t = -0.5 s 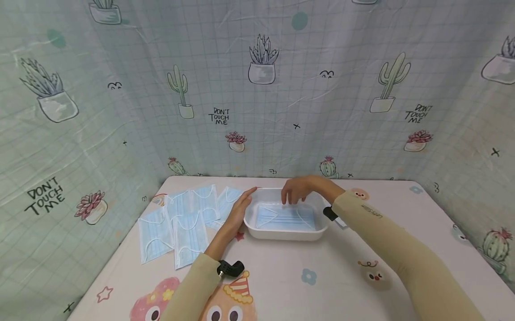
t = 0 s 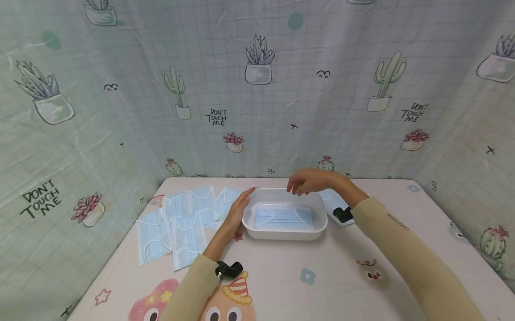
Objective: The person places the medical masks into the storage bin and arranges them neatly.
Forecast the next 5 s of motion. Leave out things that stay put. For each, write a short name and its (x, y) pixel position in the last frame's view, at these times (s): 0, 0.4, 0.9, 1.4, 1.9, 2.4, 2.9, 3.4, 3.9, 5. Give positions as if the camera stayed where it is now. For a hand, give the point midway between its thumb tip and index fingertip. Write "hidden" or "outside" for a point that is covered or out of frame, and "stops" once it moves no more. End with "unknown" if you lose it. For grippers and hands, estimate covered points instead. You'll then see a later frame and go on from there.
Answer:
light blue medical mask: (336, 205) (336, 205) (336, 205) (336, 205) (336, 205) (336, 205) (336, 205) (340, 207) (345, 207) (348, 210)
right hand: (291, 194) (308, 186) (329, 187) (345, 188) (348, 192) (351, 198) (350, 205) (352, 206) (353, 203) (348, 204)

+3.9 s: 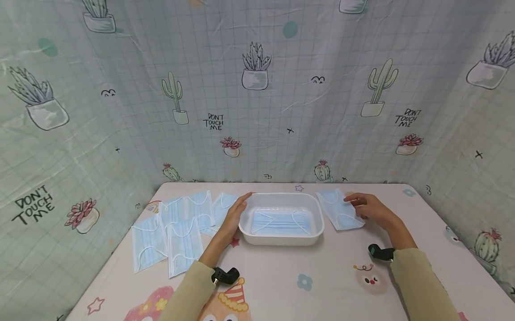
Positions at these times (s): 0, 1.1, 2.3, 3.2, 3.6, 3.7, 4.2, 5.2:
light blue medical mask: (340, 210) (342, 212) (342, 214) (343, 211) (345, 207) (346, 205) (347, 201) (342, 194)
right hand: (349, 207) (345, 208) (340, 214) (341, 208) (343, 204) (344, 203) (346, 198) (340, 191)

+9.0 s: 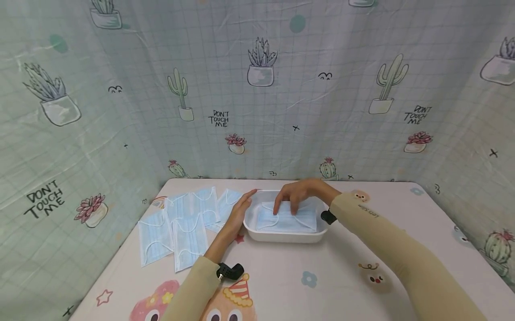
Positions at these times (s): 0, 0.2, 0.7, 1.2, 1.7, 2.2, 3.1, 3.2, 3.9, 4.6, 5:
right hand: (282, 216) (282, 217) (279, 220) (279, 214) (279, 206) (280, 203) (279, 201) (280, 201) (303, 189) (320, 186) (319, 189)

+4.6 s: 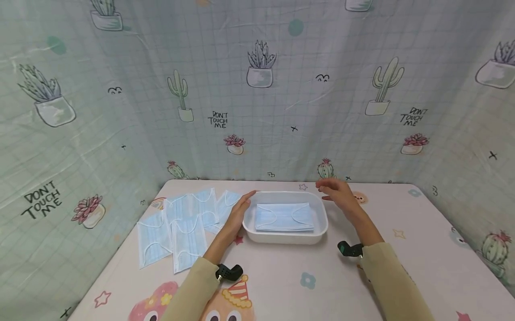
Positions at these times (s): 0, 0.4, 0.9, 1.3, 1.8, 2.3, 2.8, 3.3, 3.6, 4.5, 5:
right hand: (317, 186) (316, 189) (312, 192) (310, 195) stops

